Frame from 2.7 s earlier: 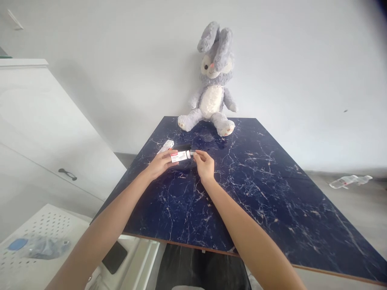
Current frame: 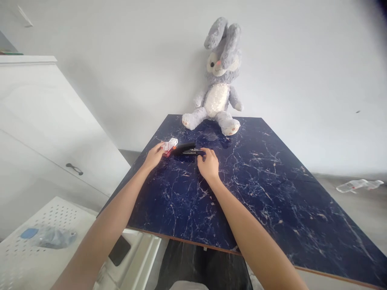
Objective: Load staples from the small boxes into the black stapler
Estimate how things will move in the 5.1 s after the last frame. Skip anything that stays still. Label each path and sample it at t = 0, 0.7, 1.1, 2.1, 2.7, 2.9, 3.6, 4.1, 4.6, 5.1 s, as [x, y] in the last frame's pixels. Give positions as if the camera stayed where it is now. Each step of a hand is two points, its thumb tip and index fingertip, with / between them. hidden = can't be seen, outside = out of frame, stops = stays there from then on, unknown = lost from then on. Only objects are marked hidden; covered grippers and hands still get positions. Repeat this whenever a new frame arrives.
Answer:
red and white staple box: [167, 147] [171, 147] [169, 147] [176, 160] stops
red and white staple box: hidden hidden hidden [166, 149] [162, 150] [160, 150] [154, 152] stops
left hand: [165, 150]/[166, 143] [175, 153]/[175, 141] [173, 152]/[172, 139] [169, 154]/[166, 145] [159, 150]/[157, 150] [166, 154]/[164, 145] [192, 164]/[193, 150] [214, 159]/[216, 149] [215, 162]/[215, 155] [216, 162]/[215, 156]
right hand: [201, 156]/[200, 149] [190, 163]/[196, 145] [190, 164]/[196, 144] [193, 162]/[195, 150] [193, 162]/[194, 150] [193, 162]/[194, 149] [196, 160]/[201, 147] [222, 159]/[229, 144] [223, 164]/[228, 154] [224, 164]/[228, 154]

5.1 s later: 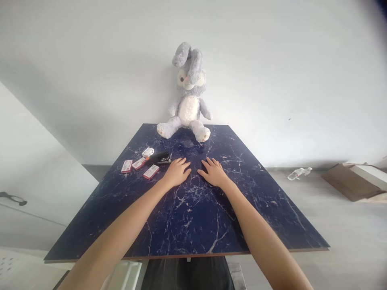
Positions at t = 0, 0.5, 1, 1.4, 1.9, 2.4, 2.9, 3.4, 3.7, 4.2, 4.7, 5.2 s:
black stapler: [160, 158] [160, 158] [160, 158] [160, 158] [160, 158] [181, 167] [188, 170] [190, 170] [190, 170] [192, 168] [192, 167] [193, 160]
red and white staple box: [151, 172] [151, 172] [151, 172] [151, 172] [151, 172] [164, 188] [164, 191] [168, 191] [170, 188] [176, 178] [178, 179] [177, 176]
red and white staple box: [126, 166] [126, 166] [126, 166] [126, 166] [141, 167] [164, 177] [164, 181] [163, 180] [164, 179] [162, 173] [161, 168] [161, 168]
red and white staple box: [139, 164] [139, 164] [139, 164] [143, 163] [149, 162] [172, 173] [173, 178] [171, 178] [172, 178] [170, 172] [169, 166] [169, 166]
small white box: [148, 152] [148, 152] [148, 152] [148, 152] [161, 151] [175, 157] [180, 168] [178, 162] stops
left hand: [191, 169]/[190, 163] [191, 168]/[190, 163] [191, 168]/[191, 163] [142, 148]/[142, 145] [154, 151]/[159, 153] [172, 159]/[177, 158] [175, 164]/[182, 160] [170, 191]/[174, 167] [171, 195]/[176, 169] [172, 175]/[176, 176] [174, 175]/[177, 174] [170, 169]/[180, 171]
right hand: [198, 170]/[202, 160] [198, 170]/[202, 161] [198, 170]/[202, 161] [198, 170]/[202, 161] [198, 169]/[202, 161] [199, 166]/[201, 160] [194, 178]/[191, 161] [192, 175]/[198, 171] [194, 176]/[196, 171] [195, 176]/[197, 171] [197, 174]/[196, 165] [182, 182]/[181, 170]

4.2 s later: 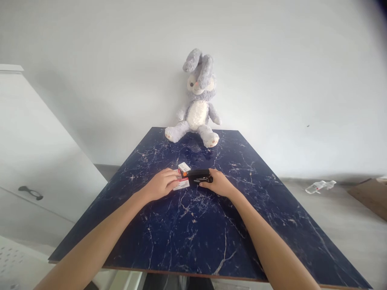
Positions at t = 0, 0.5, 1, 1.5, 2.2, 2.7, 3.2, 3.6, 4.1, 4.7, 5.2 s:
red and white staple box: [181, 184] [183, 185] [182, 182] [184, 181] [178, 176] [181, 178] [181, 182] [179, 175] [180, 177] [176, 174] [181, 175]
left hand: [177, 181]/[181, 183] [179, 181]/[183, 181] [176, 175]/[185, 177] [178, 181]/[183, 174] [174, 172]/[176, 172] [177, 175]/[179, 174] [175, 176]/[180, 176] [174, 171]/[176, 170] stops
right hand: [201, 184]/[203, 178] [203, 182]/[202, 172] [187, 190]/[187, 177] [187, 188]/[187, 177] [195, 182]/[192, 173] [197, 179]/[194, 182] [195, 190]/[193, 191] [195, 179]/[192, 178] [195, 179]/[192, 177] [205, 170]/[204, 170] [199, 172]/[198, 173]

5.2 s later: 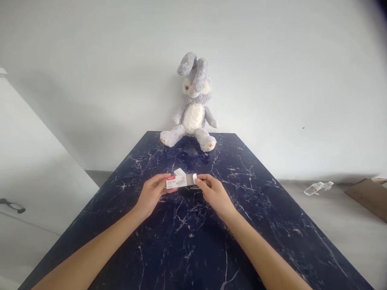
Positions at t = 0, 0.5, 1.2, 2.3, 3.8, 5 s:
red and white staple box: [177, 182] [181, 197] [181, 199] [184, 207] stops
left hand: [169, 178]/[172, 176] [176, 198]/[183, 179] [180, 200]/[185, 185] [180, 189]/[183, 181] [178, 190]/[179, 184] [176, 187]/[178, 182]
right hand: [195, 179]/[195, 180] [188, 190]/[186, 201] [185, 205]/[187, 192] [210, 177]/[211, 174] [210, 186]/[210, 182] [218, 185]/[218, 184]

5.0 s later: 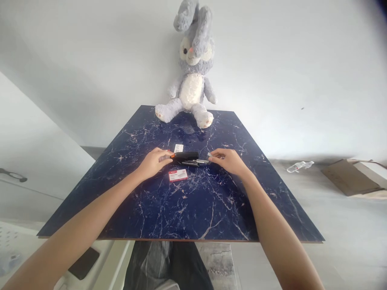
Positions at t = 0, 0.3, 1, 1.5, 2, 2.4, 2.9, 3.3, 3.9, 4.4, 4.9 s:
black stapler: [186, 158] [187, 158] [185, 158] [190, 158] [193, 161] stops
red and white staple box: [165, 154] [165, 154] [165, 154] [165, 154] [165, 154] [165, 154] [165, 154] [171, 157] [183, 170] [182, 171] [184, 176]
left hand: [171, 160]/[173, 156] [171, 160]/[173, 156] [172, 162]/[174, 153] [182, 170]/[182, 155] [175, 180]/[178, 174] [180, 186]/[187, 169] [179, 171]/[182, 157] [172, 166]/[172, 147] [185, 182]/[186, 158] [187, 182]/[187, 158] [156, 169]/[158, 149]
right hand: [210, 158]/[210, 158] [203, 163]/[201, 162] [196, 171]/[198, 153] [194, 170]/[201, 145] [194, 163]/[199, 146] [194, 164]/[199, 144] [191, 173]/[196, 147] stops

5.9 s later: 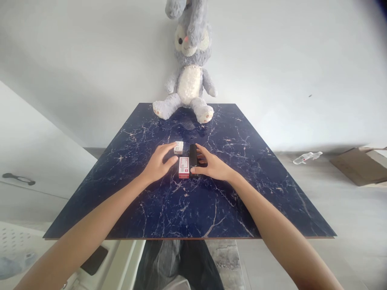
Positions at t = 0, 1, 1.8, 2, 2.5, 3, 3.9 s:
black stapler: [193, 159] [194, 157] [194, 159] [194, 159] [194, 159] [209, 149] [254, 139]
red and white staple box: [184, 177] [184, 177] [184, 177] [184, 177] [184, 177] [203, 162] [244, 149]
red and white staple box: [184, 165] [183, 164] [184, 163] [184, 163] [184, 163] [200, 151] [244, 138]
red and white staple box: [184, 174] [184, 174] [184, 174] [184, 174] [184, 174] [204, 159] [244, 145]
small white box: [178, 147] [184, 151] [184, 150] [184, 150] [184, 150] [199, 141] [241, 130]
left hand: [178, 157]/[179, 144] [180, 181]/[183, 145] [141, 132]/[139, 140] [144, 133]/[141, 141] [175, 178]/[181, 149] [200, 167]/[201, 147] [201, 146]/[195, 153]
right hand: [193, 169]/[195, 142] [193, 170]/[195, 143] [253, 134]/[257, 146] [252, 134]/[256, 145] [208, 168]/[203, 157] [207, 164]/[206, 150] [203, 145]/[203, 147]

